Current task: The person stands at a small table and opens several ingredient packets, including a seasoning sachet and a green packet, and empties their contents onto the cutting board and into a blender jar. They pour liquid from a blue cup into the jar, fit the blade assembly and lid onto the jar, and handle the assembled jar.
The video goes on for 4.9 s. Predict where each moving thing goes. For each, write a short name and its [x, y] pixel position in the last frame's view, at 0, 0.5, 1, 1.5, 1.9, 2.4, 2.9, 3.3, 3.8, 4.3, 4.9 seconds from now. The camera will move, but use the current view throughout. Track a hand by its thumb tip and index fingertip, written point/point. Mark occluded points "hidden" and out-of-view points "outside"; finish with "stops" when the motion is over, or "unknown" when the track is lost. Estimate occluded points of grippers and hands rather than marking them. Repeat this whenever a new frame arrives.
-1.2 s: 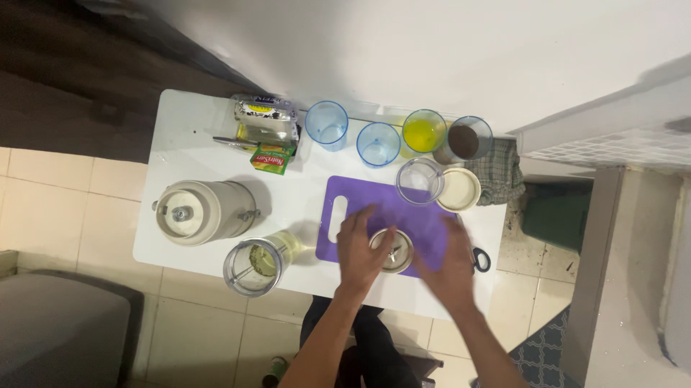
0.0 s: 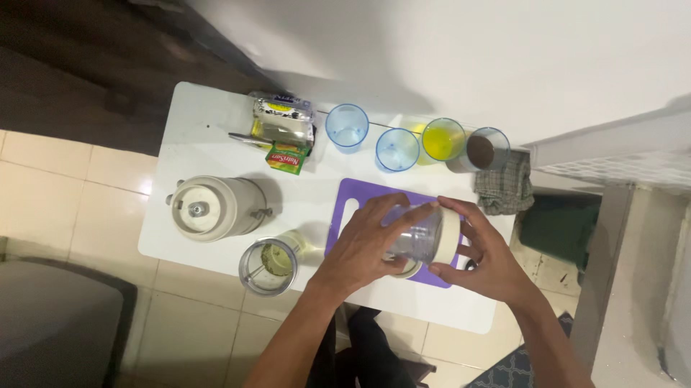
small clear plastic blender jar: [413, 233] [387, 242] [384, 235] [384, 220] [371, 204] [364, 202] [335, 190] [329, 188] [308, 182] [265, 173] [246, 162]
cream plastic jar lid: [447, 237] [431, 252] [423, 244] [411, 252] [394, 235] [384, 231] [357, 217] [348, 214] [327, 210] [284, 194] [261, 185]
left hand: [408, 265]/[432, 205] [389, 273]/[394, 210] [375, 270]/[377, 199] [370, 250]/[359, 184] [366, 221]/[349, 179] [353, 215]/[338, 177] [321, 205]/[303, 170] [307, 201]/[291, 167] [289, 199]/[275, 164] [247, 188]/[231, 154] [212, 179]/[203, 144]
right hand: [432, 270]/[440, 202] [413, 290]/[415, 211] [453, 209]/[419, 212] [441, 209]/[409, 220] [409, 237]/[425, 216] [397, 222]/[403, 206] [380, 204]/[379, 183] [379, 182]/[348, 192] [348, 186]/[333, 182] [284, 189]/[304, 163] [280, 142]/[240, 187]

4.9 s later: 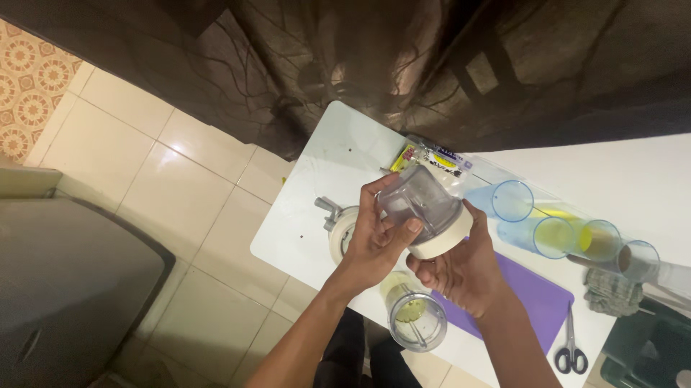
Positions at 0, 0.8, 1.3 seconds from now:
small clear plastic blender jar: [419, 203] [381, 176] [355, 148]
cream plastic jar lid: [445, 236] [405, 207] [377, 157]
left hand: [416, 222]/[396, 178] [379, 196]/[357, 161] [367, 175]/[335, 121]
right hand: [462, 195]/[402, 224] [422, 189]/[407, 176] [380, 169]/[398, 124]

